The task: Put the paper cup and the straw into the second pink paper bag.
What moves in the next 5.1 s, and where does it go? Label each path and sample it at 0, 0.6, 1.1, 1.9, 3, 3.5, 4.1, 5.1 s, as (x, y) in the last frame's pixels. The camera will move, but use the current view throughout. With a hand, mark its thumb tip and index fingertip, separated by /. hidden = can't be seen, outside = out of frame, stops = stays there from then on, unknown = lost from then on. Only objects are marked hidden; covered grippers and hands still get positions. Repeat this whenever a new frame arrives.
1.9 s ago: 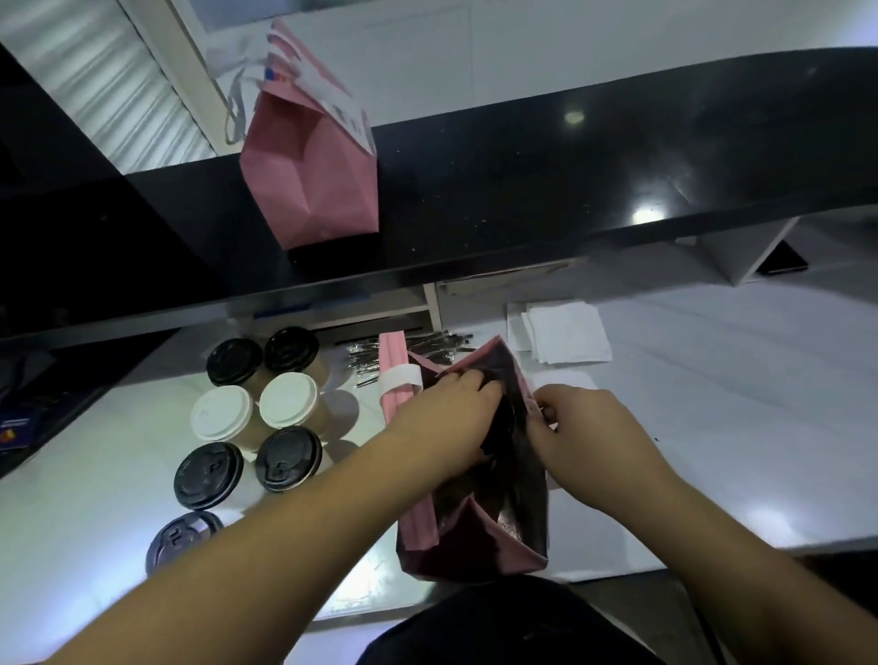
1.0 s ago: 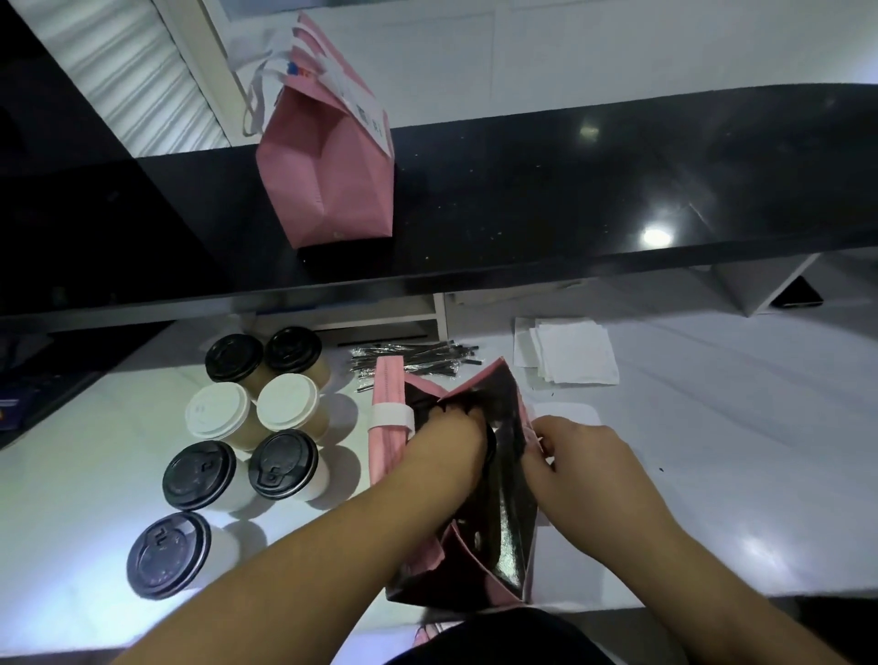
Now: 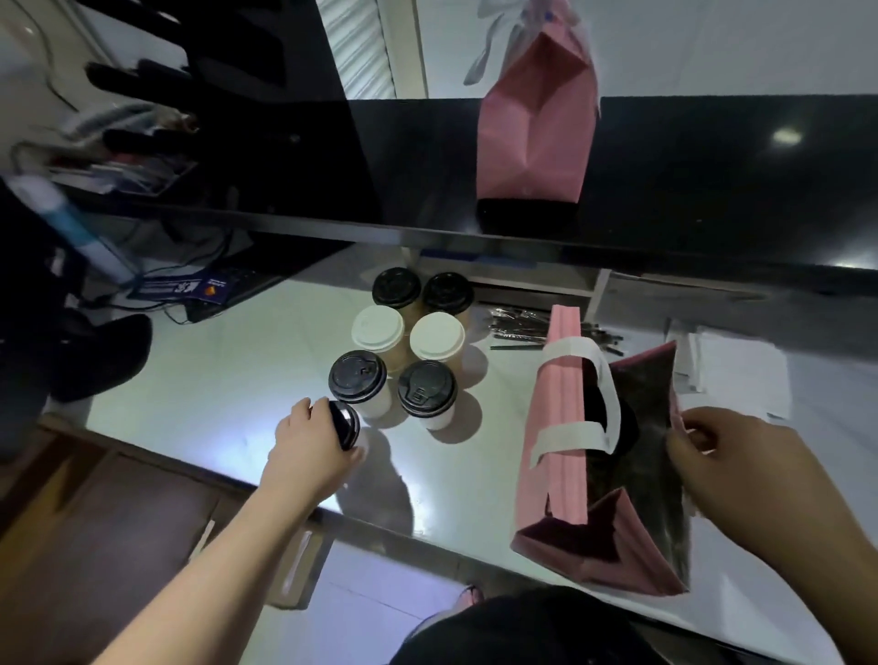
pink paper bag with white handles: (601, 466) (604, 464) (625, 512) (622, 467) (637, 435) (643, 427) (643, 419) (647, 418)
white paper cup with black lid: (339, 428) (316, 400) (721, 383) (612, 478) (624, 429) stops
left hand: (361, 449)/(334, 420) (336, 431)/(292, 365) (673, 435)/(712, 310) (567, 459)/(622, 445) (575, 266)/(581, 264) (503, 355)/(514, 350) (507, 350)/(535, 337) (538, 368)/(539, 370)
right hand: (670, 427)/(664, 443) (665, 427)/(673, 456) (687, 435)/(681, 448) (721, 450)/(723, 481) (757, 411)/(747, 445) (720, 406)/(720, 433) (713, 406)/(703, 426) (720, 405)/(715, 432)

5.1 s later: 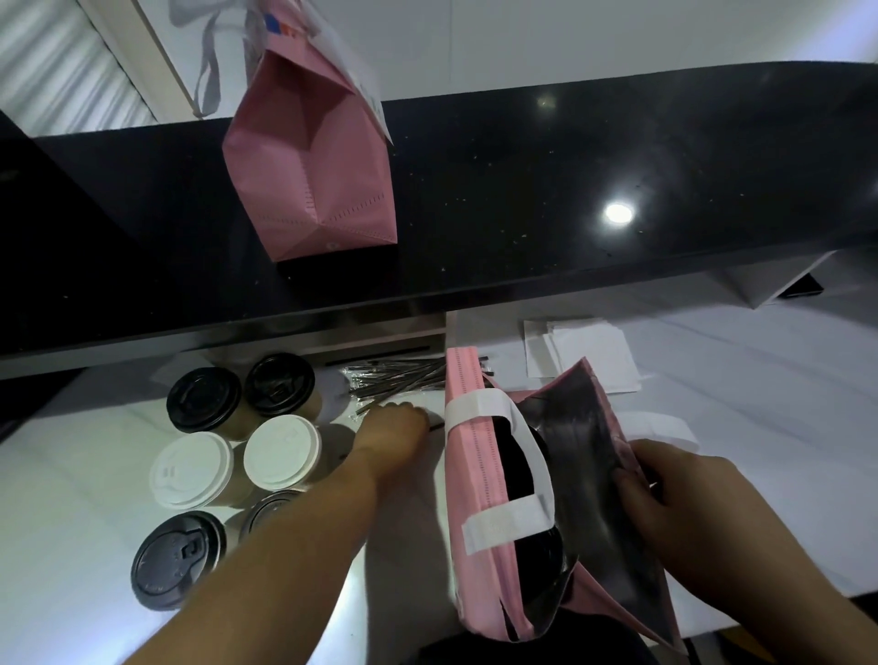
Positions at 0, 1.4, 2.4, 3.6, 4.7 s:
pink paper bag with white handles: (551, 505) (572, 527) (548, 533) (540, 502) (523, 467)
wrapped black straw: (434, 426) (603, 490) hidden hidden hidden
left hand: (416, 425)/(418, 422) (597, 490)/(596, 477) (514, 553)/(470, 504) (437, 404)/(444, 392) (431, 395)/(453, 384)
right hand: (616, 469)/(620, 499) (646, 475)/(663, 510) (566, 396)/(564, 399) (654, 405)/(638, 419) (596, 359)/(587, 364)

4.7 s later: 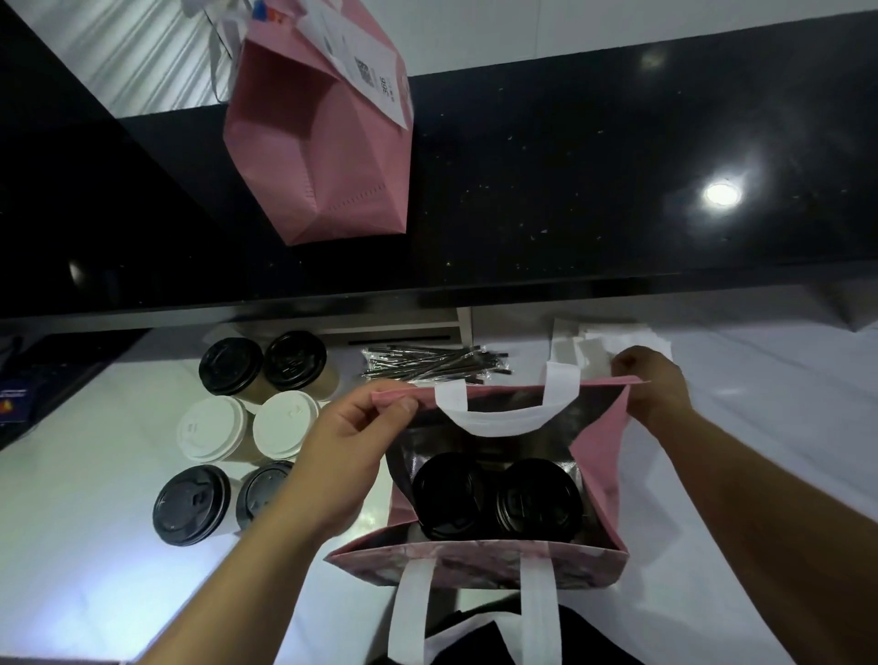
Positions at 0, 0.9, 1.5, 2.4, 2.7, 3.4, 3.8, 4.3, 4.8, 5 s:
pink paper bag with white handles: (487, 487) (488, 487) (487, 505) (485, 530) (486, 540) (488, 558) (487, 584) stops
white paper napkin: (620, 348) (622, 347) (716, 395) (457, 536) (457, 563) (481, 646) (481, 646) (481, 646) hidden hidden
left hand: (405, 397)/(426, 390) (406, 393)/(427, 385) (402, 386)/(424, 382) (405, 388)/(424, 397) (404, 397)/(422, 407) (399, 577)/(403, 508) (385, 584)/(406, 552) (382, 554)/(374, 516) (391, 537)/(387, 472) (402, 536)/(386, 480)
right hand: (626, 371)/(616, 375) (617, 369)/(615, 374) (770, 382)/(741, 368) (499, 537)/(495, 523) (499, 511)/(471, 497) (589, 585)/(584, 546) (591, 621)/(586, 588) (578, 586)/(588, 557) (566, 573)/(618, 423) (574, 539)/(593, 475)

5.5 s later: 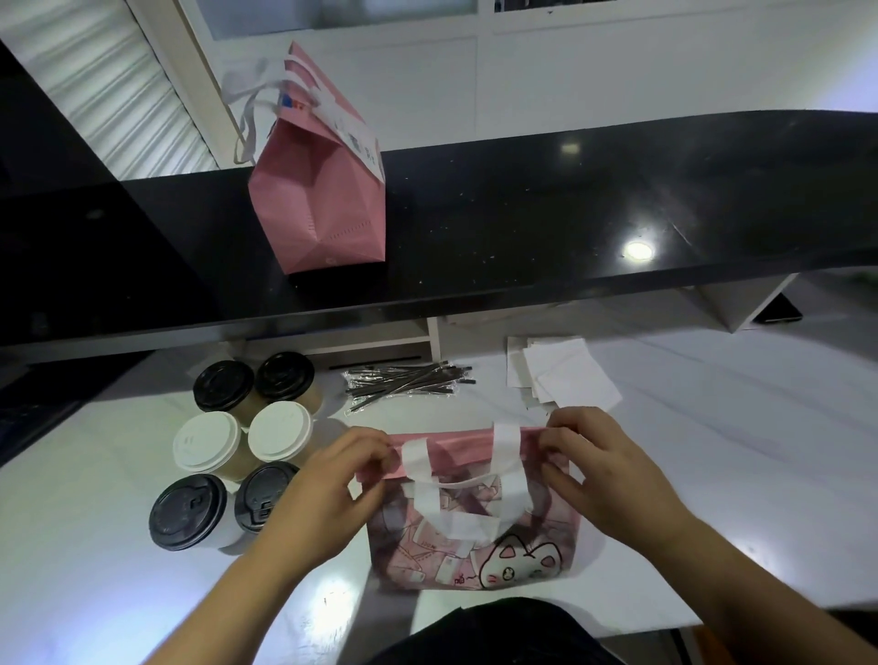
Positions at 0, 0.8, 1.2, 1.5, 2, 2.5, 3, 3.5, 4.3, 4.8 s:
pink paper bag with white handles: (472, 510) (475, 520) (481, 521) (478, 518) (482, 513) (494, 506) (549, 264) (462, 167) (429, 166) (429, 163)
left hand: (394, 485)/(393, 469) (477, 455)/(489, 437) (487, 450)/(497, 440) (443, 456)/(449, 444) (382, 461)/(396, 449) (393, 413)/(398, 393) (431, 301)/(427, 282) (441, 210)/(417, 174) (407, 222)/(389, 185) (414, 269)/(398, 223)
right hand: (538, 458)/(545, 448) (504, 447)/(492, 443) (532, 469)/(536, 463) (556, 470)/(544, 462) (559, 473)/(548, 461) (551, 454)/(552, 466) (621, 129)/(645, 173) (482, 58)/(491, 69) (429, 58)/(442, 88) (462, 194)/(493, 169)

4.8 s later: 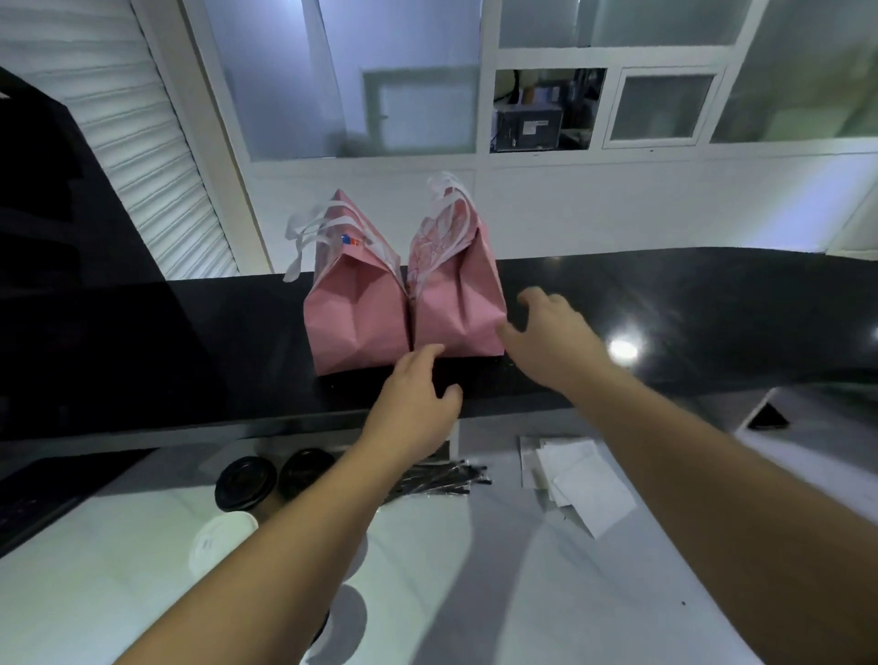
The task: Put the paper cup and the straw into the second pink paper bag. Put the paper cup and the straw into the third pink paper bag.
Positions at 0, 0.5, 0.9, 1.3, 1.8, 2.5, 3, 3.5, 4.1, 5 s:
left hand: (457, 381)/(441, 339) (607, 530)/(592, 463) outside unknown
right hand: (499, 320)/(522, 298) (647, 548)/(683, 501) outside unknown

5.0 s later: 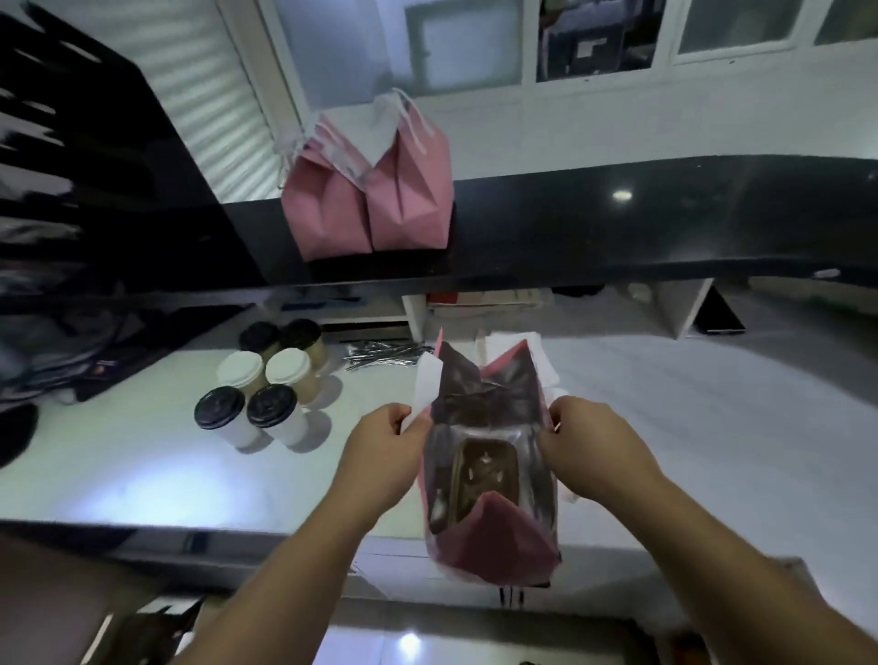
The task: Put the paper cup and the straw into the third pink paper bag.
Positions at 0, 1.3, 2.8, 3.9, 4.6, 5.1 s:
pink paper bag with white handles: (488, 463) (384, 415) (381, 418) (381, 412) stops
white paper cup with black lid: (277, 411) (256, 387) (381, 383) (389, 375) (368, 372) (368, 372)
left hand: (427, 403)/(423, 441) (279, 401)/(275, 383) (378, 406)/(393, 368) (402, 383)/(406, 375) (237, 406)/(222, 396) (228, 416)/(217, 391)
right hand: (539, 423)/(547, 436) (393, 375)/(397, 383) (406, 377)/(410, 388) (409, 373)/(410, 387) (396, 372)/(404, 390) (396, 376)/(397, 392)

